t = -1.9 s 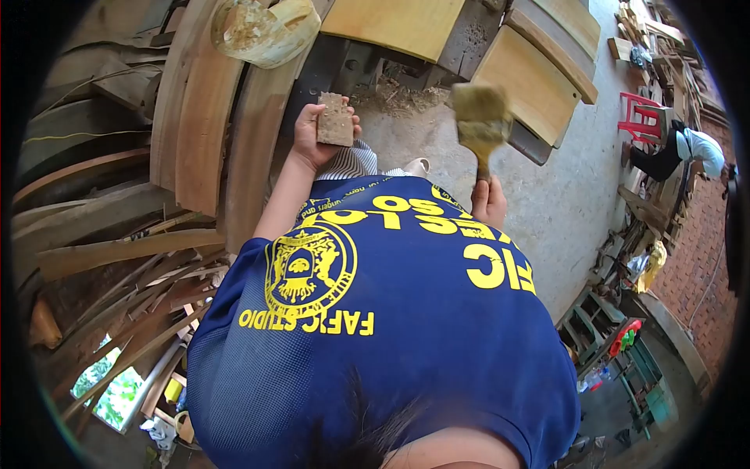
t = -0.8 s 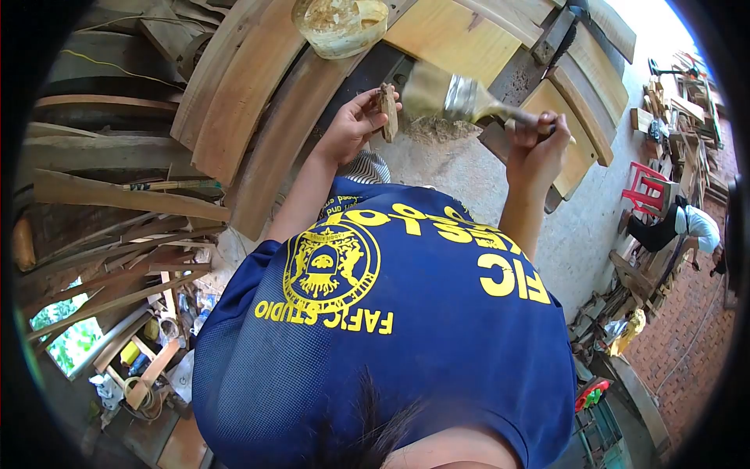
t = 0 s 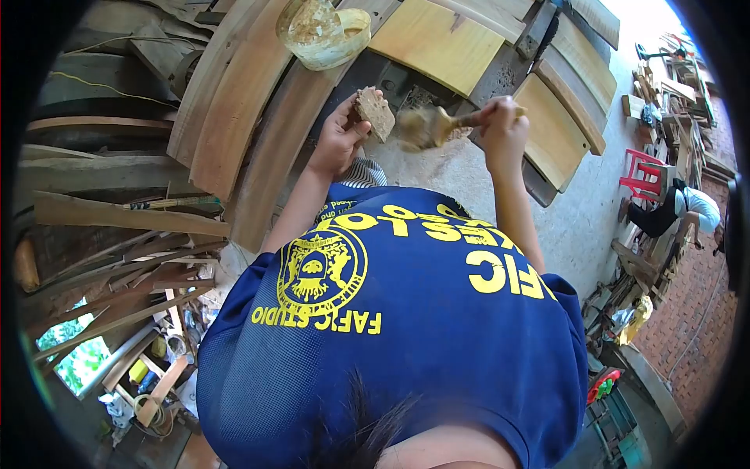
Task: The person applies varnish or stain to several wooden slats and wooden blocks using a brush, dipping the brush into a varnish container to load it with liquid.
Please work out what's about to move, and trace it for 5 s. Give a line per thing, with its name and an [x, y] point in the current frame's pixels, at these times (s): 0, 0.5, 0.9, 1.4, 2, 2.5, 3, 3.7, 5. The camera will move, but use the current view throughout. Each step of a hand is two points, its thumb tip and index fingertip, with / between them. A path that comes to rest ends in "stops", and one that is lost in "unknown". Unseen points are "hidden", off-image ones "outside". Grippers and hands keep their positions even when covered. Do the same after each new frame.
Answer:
wooden-handled paintbrush: [449, 124] [460, 126] [483, 108] [440, 109] [442, 141] [471, 88] outside outside [388, 94]
small wooden block: [375, 114] [375, 117] [389, 133] [400, 134] [375, 113] [300, 121] [278, 121] stops
left hand: [373, 125]/[373, 93] [372, 118]/[373, 98] [381, 107]/[391, 105] [385, 96]/[404, 92] [355, 83]/[377, 78] [280, 99]/[286, 92] [306, 38]/[279, 24] [323, 23]/[305, 10] [391, 112]/[378, 108]
right hand: [507, 98]/[491, 108] [505, 109]/[486, 120] [507, 136]/[508, 131] [464, 120]/[458, 127] [466, 116]/[457, 136] [481, 78]/[479, 77] outside outside/[357, 1] [431, 69]/[414, 61]

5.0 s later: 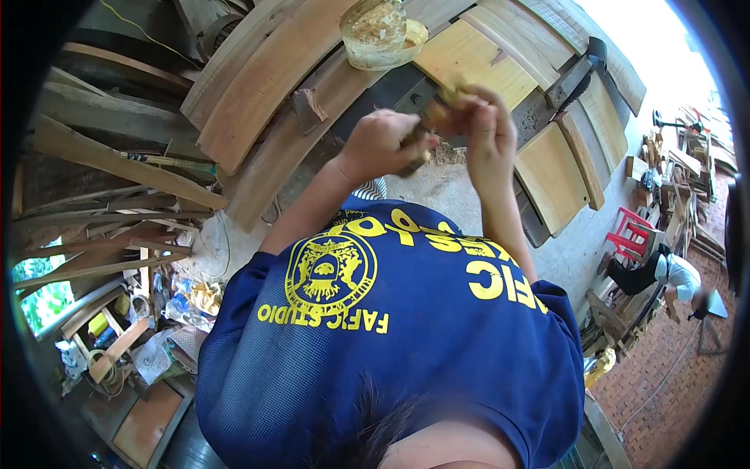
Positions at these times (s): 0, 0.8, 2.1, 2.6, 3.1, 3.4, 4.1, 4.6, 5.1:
wooden-handled paintbrush: [436, 115] [473, 128] [432, 15] [468, 102] [437, 133] [461, 138] [473, 116] [458, 131] [472, 182]
small wooden block: [308, 109] [308, 109] [308, 109] [309, 102] [366, 101] [384, 109] [404, 118] [405, 128] [439, 173]
left hand: [429, 131]/[416, 124] [447, 138]/[459, 122] [369, 36]/[345, 11] [319, 115]/[291, 106] [359, 121]/[361, 89] [368, 123]/[368, 87] [387, 117]/[387, 93] [375, 101]/[395, 101] [416, 141]/[424, 143]
right hand: [484, 105]/[468, 92] [463, 130]/[464, 129] outside/[455, 5] [538, 117]/[518, 112] [507, 123]/[488, 127] [519, 115]/[499, 122] [498, 159]/[488, 146] [488, 172]/[480, 168] [455, 134]/[451, 131]

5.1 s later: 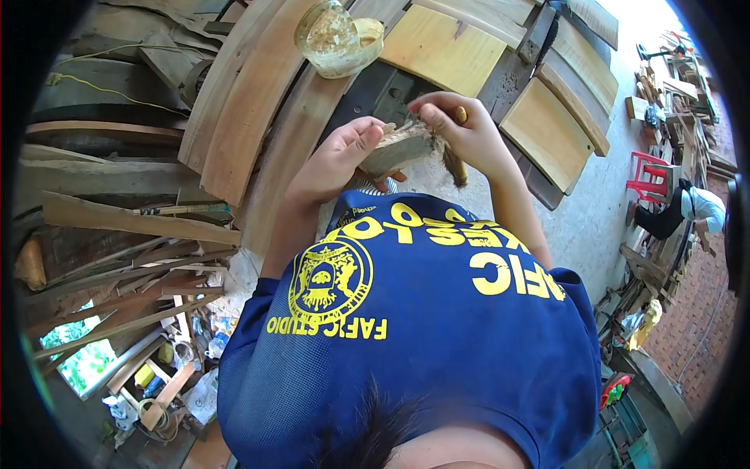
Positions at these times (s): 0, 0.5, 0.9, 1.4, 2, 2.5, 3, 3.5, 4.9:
wooden-handled paintbrush: [454, 155] [470, 159] [504, 221] [509, 239] [508, 241] [484, 210] [441, 181] [437, 178] [486, 201]
small wooden block: [396, 150] [417, 143] [454, 142] [463, 132] [471, 126] stops
left hand: [381, 129]/[395, 129] [408, 141]/[411, 133] [451, 146]/[448, 139] [457, 137]/[460, 132] [468, 128]/[470, 129] [469, 112]/[473, 121] [460, 124]/[466, 126] [461, 137]/[465, 131] [426, 121]/[428, 119]
right hand: [421, 112]/[420, 111] [456, 142]/[458, 149] [498, 205]/[495, 212] [505, 223]/[500, 229] [506, 226]/[499, 233] [477, 178]/[477, 177] [463, 143]/[464, 146] [465, 143]/[465, 147] [501, 177]/[489, 183]

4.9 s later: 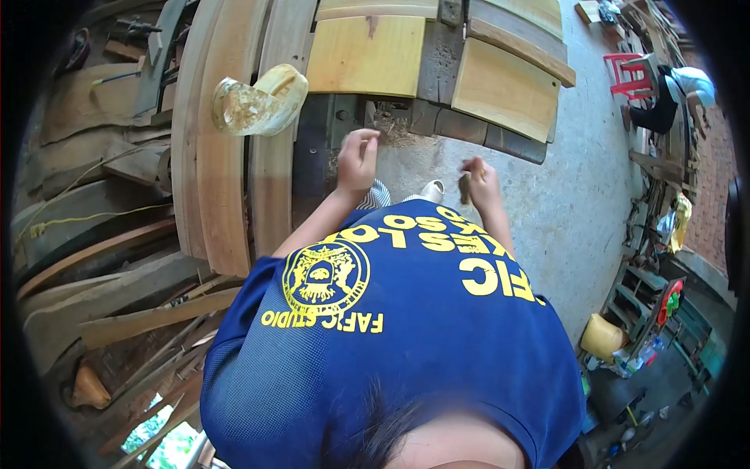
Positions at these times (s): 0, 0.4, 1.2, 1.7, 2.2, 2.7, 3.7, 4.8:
wooden-handled paintbrush: [466, 185] [479, 167] [513, 213] [584, 173] [532, 73] [493, 88] [534, 76] [550, 24]
cut plastic varnish container: [259, 103] [262, 103] [439, 182] [408, 178] [330, 175] [342, 98] [350, 66] [353, 55]
left hand: [374, 139]/[375, 135] [237, 104]/[210, 103] [444, 198]/[445, 199] [427, 192]/[427, 182] [332, 153]/[317, 164] [337, 58]/[319, 60] [336, 30]/[326, 45] [336, 17]/[329, 30]
right hand: [472, 157]/[464, 165] [549, 156]/[521, 173] [574, 222]/[537, 222] [632, 203]/[601, 186] [534, 65]/[528, 74] [512, 60]/[510, 80] [556, 70]/[543, 86] [556, 9]/[555, 11]

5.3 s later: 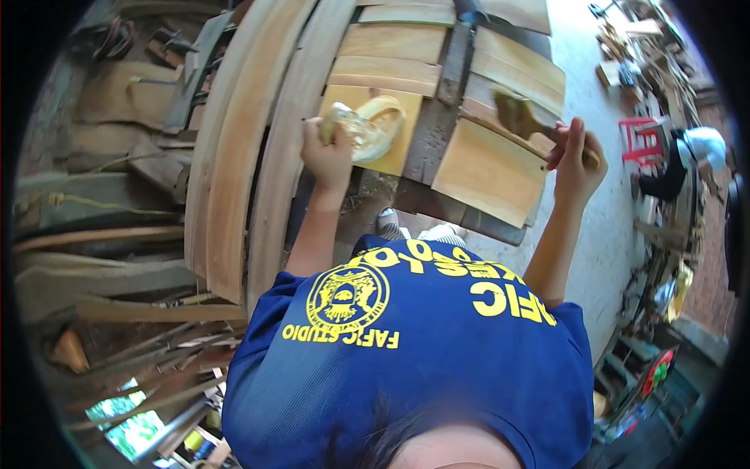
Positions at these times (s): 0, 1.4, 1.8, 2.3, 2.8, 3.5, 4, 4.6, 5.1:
wooden-handled paintbrush: [537, 124] [326, 184] [472, 266] [484, 303] [550, 262] [545, 307] [478, 404] [365, 406] [260, 427]
cut plastic varnish container: [364, 129] [291, 205] [436, 285] [466, 345] [545, 311] [563, 357] [496, 430] [376, 447] [281, 439]
left hand: [335, 122]/[328, 126] [266, 202]/[258, 206] [430, 285]/[424, 277] [452, 342]/[443, 348] [539, 311]/[536, 318] [563, 358]/[558, 365] [503, 425]/[496, 436] [380, 446]/[376, 451] [280, 435]/[280, 440]
right hand: [573, 122]/[557, 135] [383, 215]/[394, 185] [455, 274]/[451, 259] [483, 303]/[480, 294] [548, 274]/[539, 260] [544, 322]/[536, 314] [475, 411]/[476, 405] [358, 411]/[368, 408] [250, 424]/[256, 420]

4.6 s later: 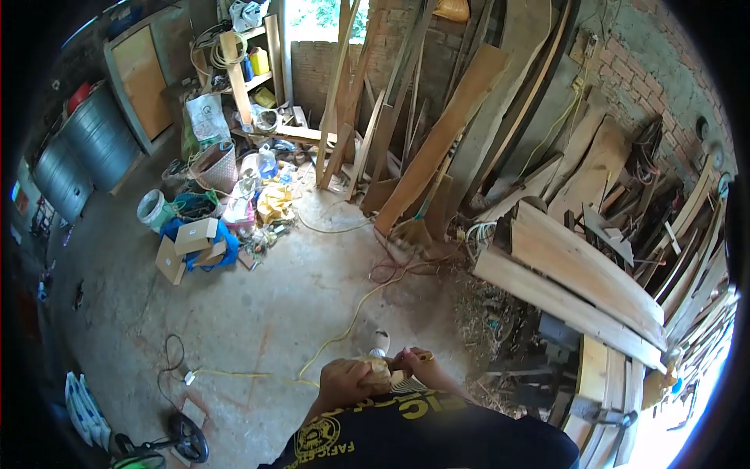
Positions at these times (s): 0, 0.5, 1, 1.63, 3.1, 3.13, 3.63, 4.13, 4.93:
wooden-handled paintbrush: [410, 361] [387, 197] [439, 136] [453, 112] [426, 140] [431, 132] [400, 190] [405, 187] [442, 138]
cut plastic varnish container: [376, 375] [352, 212] [358, 149] [374, 158] [337, 171] [337, 171] [331, 185] [332, 211] [424, 122]
left hand: [370, 379]/[365, 372] [361, 215]/[349, 210] [357, 151]/[352, 147] [371, 156]/[365, 154] [329, 169]/[326, 166] [329, 170]/[326, 167] [322, 181]/[317, 183] [322, 206]/[316, 207] [415, 125]/[413, 121]
right hand: [403, 351]/[396, 360] [401, 189]/[397, 199] [447, 130]/[445, 133] [453, 113]/[455, 112] [424, 148]/[423, 145] [427, 142]/[426, 140] [404, 182]/[404, 185] [400, 196]/[401, 198] [424, 144]/[424, 140]

